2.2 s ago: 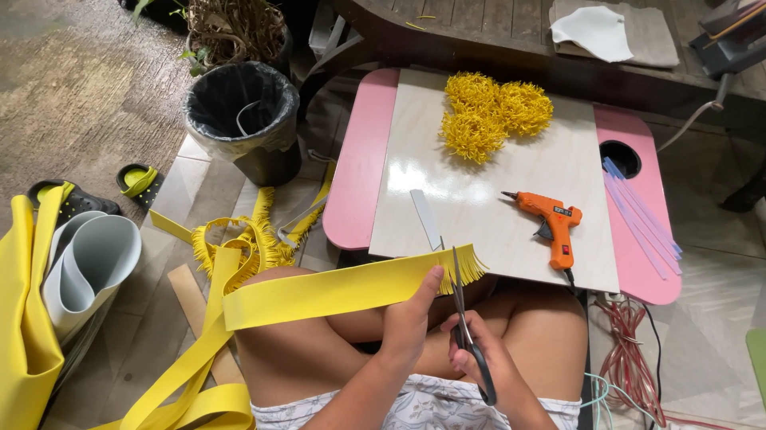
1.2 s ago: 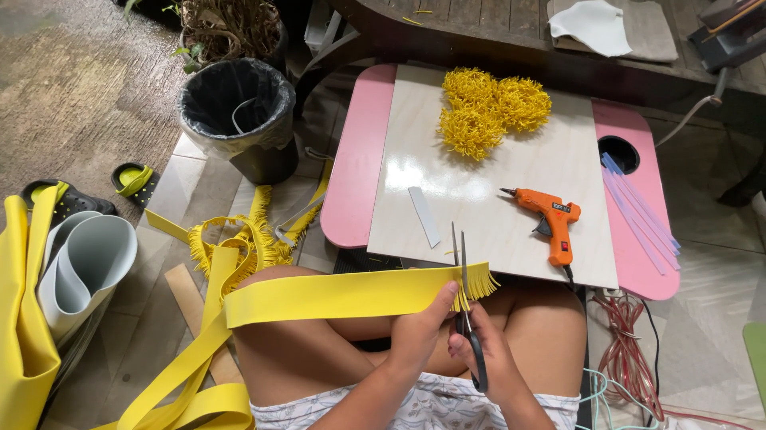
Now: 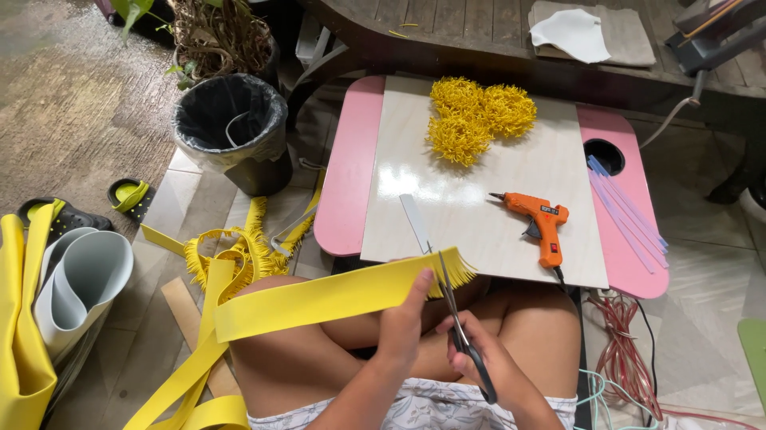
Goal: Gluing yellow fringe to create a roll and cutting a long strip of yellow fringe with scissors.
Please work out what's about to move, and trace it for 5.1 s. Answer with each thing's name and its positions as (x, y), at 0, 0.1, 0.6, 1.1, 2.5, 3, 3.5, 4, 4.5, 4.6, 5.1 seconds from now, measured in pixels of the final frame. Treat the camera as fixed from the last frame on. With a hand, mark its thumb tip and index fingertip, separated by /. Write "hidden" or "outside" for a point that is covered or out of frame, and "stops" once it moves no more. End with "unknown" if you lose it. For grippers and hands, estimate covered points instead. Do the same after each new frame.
long yellow foam strip: (304, 303) (292, 302) (300, 303) (308, 309) (308, 312) (307, 315) (291, 319) (299, 314) (306, 307) stops
black-handled scissors: (458, 328) (461, 331) (456, 330) (460, 323) (461, 322) (460, 323) (443, 334) (451, 329) (453, 322) stops
left hand: (424, 276)/(421, 268) (405, 263)/(400, 255) (414, 265)/(405, 259) (435, 284)/(426, 283) (440, 292)/(429, 289) (438, 290)/(429, 288) (408, 272)/(398, 265) (420, 280)/(410, 275) (436, 291)/(428, 284) stops
right hand: (456, 353)/(440, 328) (464, 363)/(445, 340) (448, 352)/(438, 332) (450, 338)/(442, 321) (447, 339)/(443, 318) (446, 341)/(442, 319) (435, 357)/(425, 333) (435, 346)/(431, 323) (439, 339)/(435, 316) stops

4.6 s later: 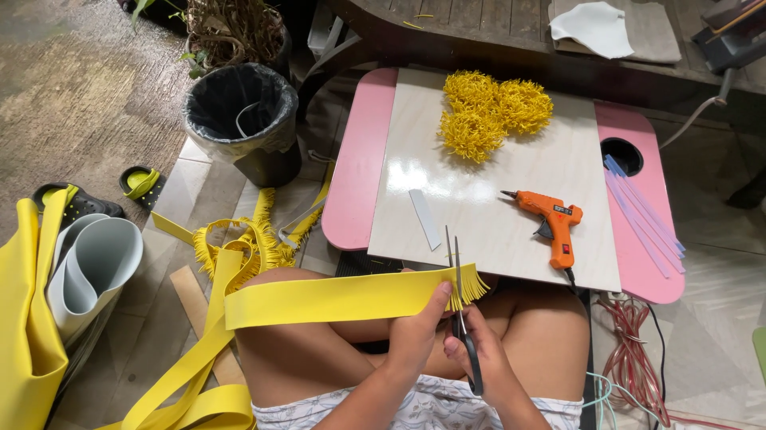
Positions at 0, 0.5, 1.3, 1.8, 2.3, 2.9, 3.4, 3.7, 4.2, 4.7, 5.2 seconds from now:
long yellow foam strip: (314, 300) (314, 300) (289, 295) (301, 293) (303, 294) (311, 298) (311, 300) (311, 301) (312, 290) (312, 310) (346, 365)
black-handled scissors: (461, 319) (461, 318) (464, 329) (461, 320) (461, 321) (466, 318) (467, 316) (467, 317) (484, 316) (486, 372) (544, 426)
left hand: (445, 289)/(437, 283) (447, 287)/(437, 283) (410, 258)/(402, 250) (422, 266)/(414, 262) (420, 268)/(413, 264) (443, 290)/(434, 285) (444, 289)/(435, 287) (444, 290)/(435, 287) (422, 277)/(422, 264) (413, 275)/(407, 256) (478, 336)/(471, 303)
right hand: (447, 336)/(442, 314) (446, 335)/(444, 318) (463, 359)/(448, 337) (451, 343)/(444, 318) (450, 345)/(442, 321) (455, 335)/(447, 314) (454, 337)/(451, 315) (453, 335)/(451, 315) (476, 341)/(461, 316) (481, 400)/(467, 379) outside/(515, 418)

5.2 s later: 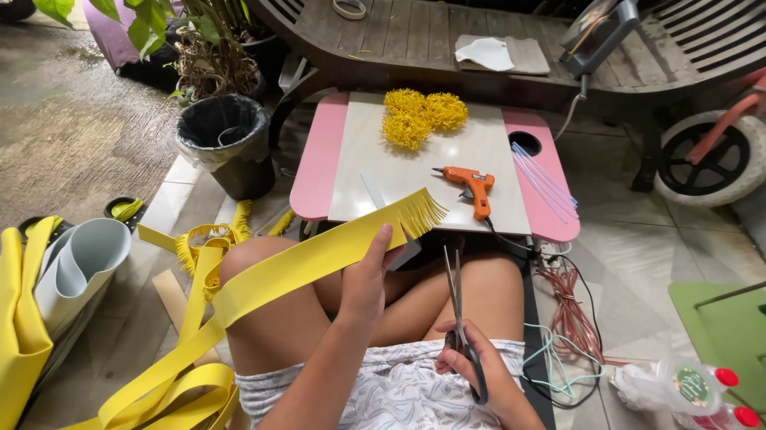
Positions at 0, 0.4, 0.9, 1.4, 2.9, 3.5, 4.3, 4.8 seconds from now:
long yellow foam strip: (291, 269) (288, 273) (277, 246) (269, 215) (264, 227) stops
black-handled scissors: (460, 327) (454, 337) (418, 293) (389, 226) (397, 233) stops
left hand: (385, 232)/(386, 222) (372, 234)/(369, 223) (360, 206)/(358, 204) (362, 179)/(359, 179) (370, 188)/(367, 189) stops
right hand: (446, 353)/(439, 329) (441, 363)/(437, 332) (411, 311)/(404, 297) (380, 237)/(377, 235) (382, 247)/(385, 246) (387, 243)/(385, 245) (386, 244)/(386, 247) (384, 251)/(390, 252)

